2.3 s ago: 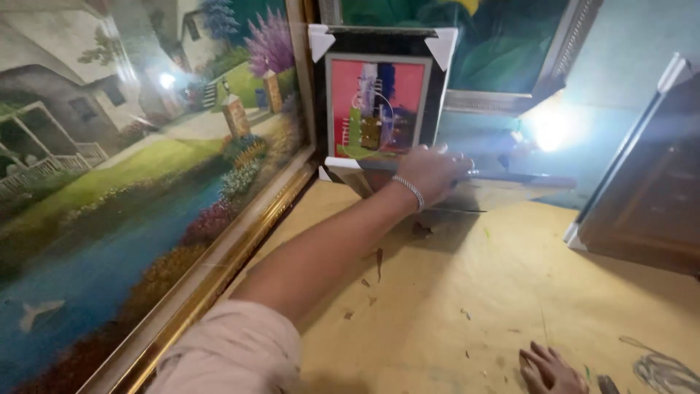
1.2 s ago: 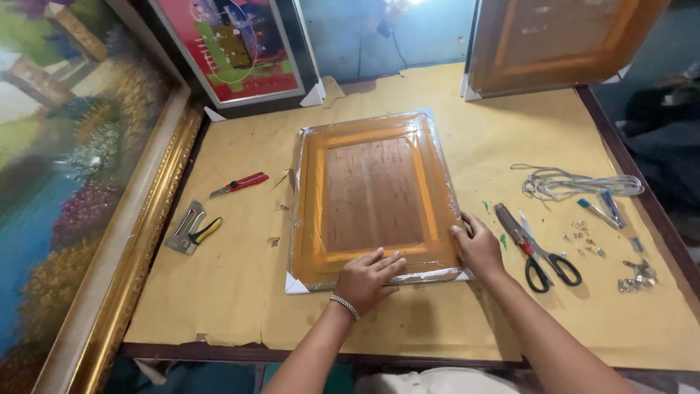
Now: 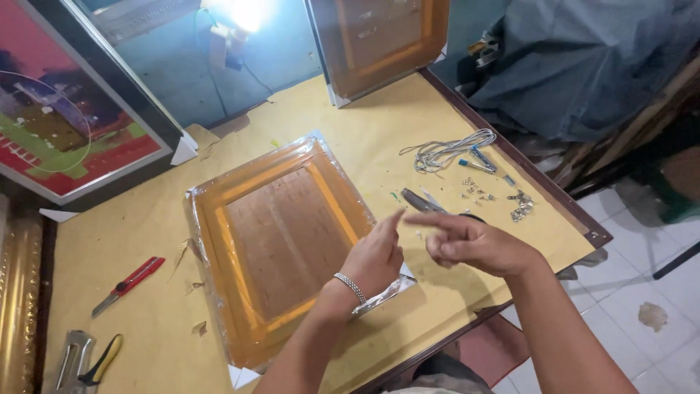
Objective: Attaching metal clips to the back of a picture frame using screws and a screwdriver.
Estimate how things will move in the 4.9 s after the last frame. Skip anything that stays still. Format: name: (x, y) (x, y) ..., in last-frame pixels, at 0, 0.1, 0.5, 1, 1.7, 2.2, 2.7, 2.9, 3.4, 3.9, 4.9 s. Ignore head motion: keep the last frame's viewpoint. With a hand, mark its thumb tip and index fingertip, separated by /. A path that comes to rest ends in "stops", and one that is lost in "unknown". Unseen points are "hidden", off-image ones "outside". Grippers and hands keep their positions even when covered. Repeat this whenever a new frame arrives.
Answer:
small metal hanger clip: hidden hidden hidden hidden hidden hidden (508, 198) (507, 197) (494, 202) stops
left hand: (398, 250)/(402, 208) (421, 260)/(450, 253) (461, 229)/(469, 198) (470, 223)/(419, 177) (493, 211)/(487, 202) (501, 204)/(497, 197) (507, 203)/(503, 195) (501, 204)/(501, 199) (488, 206)/(493, 199) (490, 208)/(495, 200) (497, 206)/(493, 207)
right hand: (437, 249)/(408, 218) (455, 215)/(433, 173) (505, 181)/(469, 156) (514, 208)/(533, 158) (511, 208)/(511, 204) (510, 202)/(513, 200) (510, 194)/(515, 196) (511, 196)/(508, 197) (519, 217)/(518, 218) (510, 210)/(502, 199) (507, 200)/(508, 203)

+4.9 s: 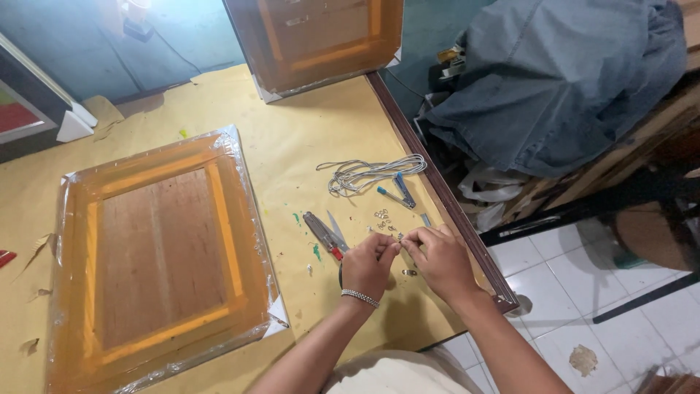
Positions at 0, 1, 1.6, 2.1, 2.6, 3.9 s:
small metal hanger clip: (399, 240) (367, 229) (371, 224) (373, 223) (372, 226) (381, 225)
left hand: (397, 247)/(394, 247) (363, 235)/(365, 236) (367, 230)/(369, 230) (370, 229)/(370, 227) (368, 232)/(369, 231) (377, 230)/(377, 230)
right hand: (405, 243)/(409, 246) (377, 221)/(379, 224) (378, 216)/(377, 213) (377, 215)/(379, 217) (373, 211)/(379, 216) (388, 226)/(382, 215)

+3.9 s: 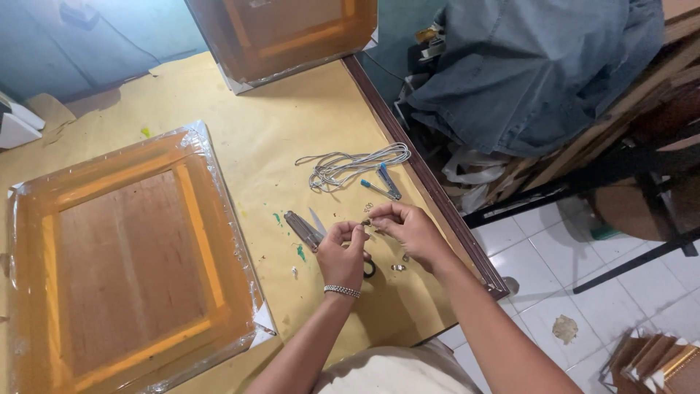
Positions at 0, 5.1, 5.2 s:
left hand: (361, 228)/(361, 227) (337, 214)/(334, 193) (324, 228)/(326, 216)

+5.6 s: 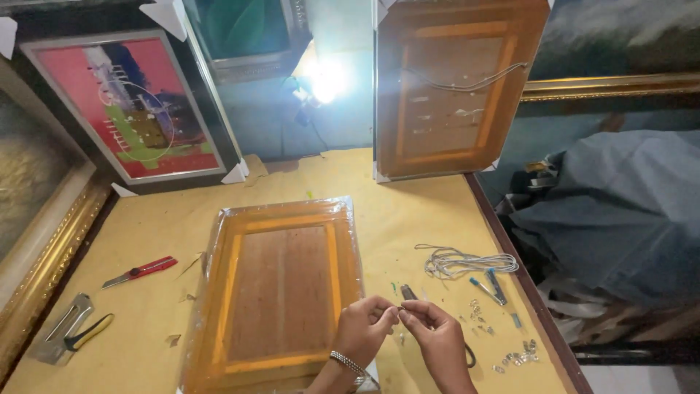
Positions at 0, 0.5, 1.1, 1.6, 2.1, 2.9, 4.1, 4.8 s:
small metal hanger clip: (398, 310) (343, 319) (349, 335) (418, 338) (427, 327) (412, 330) (371, 319) (377, 320)
left hand: (395, 310)/(395, 315) (339, 318)/(338, 330) (348, 333)/(346, 340) (412, 336)/(408, 343) (425, 329)/(424, 333) (407, 331)/(405, 334) (365, 321)/(365, 322) (369, 320)/(370, 323)
right hand: (402, 315)/(402, 307) (344, 324)/(349, 316) (346, 345)/(351, 335) (418, 347)/(417, 334) (483, 311)/(479, 307) (473, 305)/(473, 309) (378, 328)/(376, 316) (381, 325)/(382, 313)

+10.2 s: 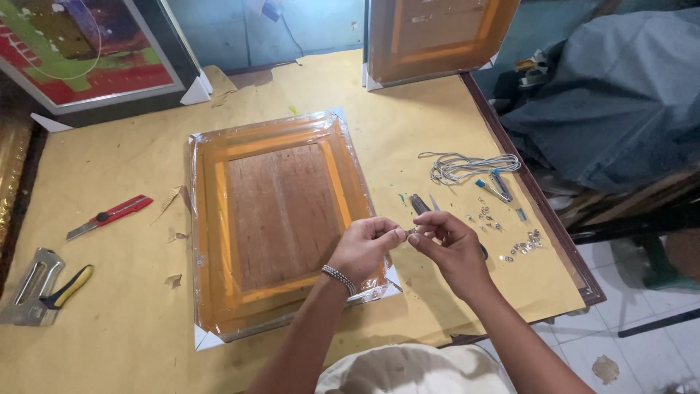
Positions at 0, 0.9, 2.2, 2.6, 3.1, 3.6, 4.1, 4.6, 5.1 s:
right hand: (412, 240)/(416, 218) (413, 236)/(420, 225) (414, 244)/(418, 232) (417, 241)/(419, 223) (411, 237)/(411, 226) (419, 235)/(422, 204) (417, 237)/(420, 201) stops

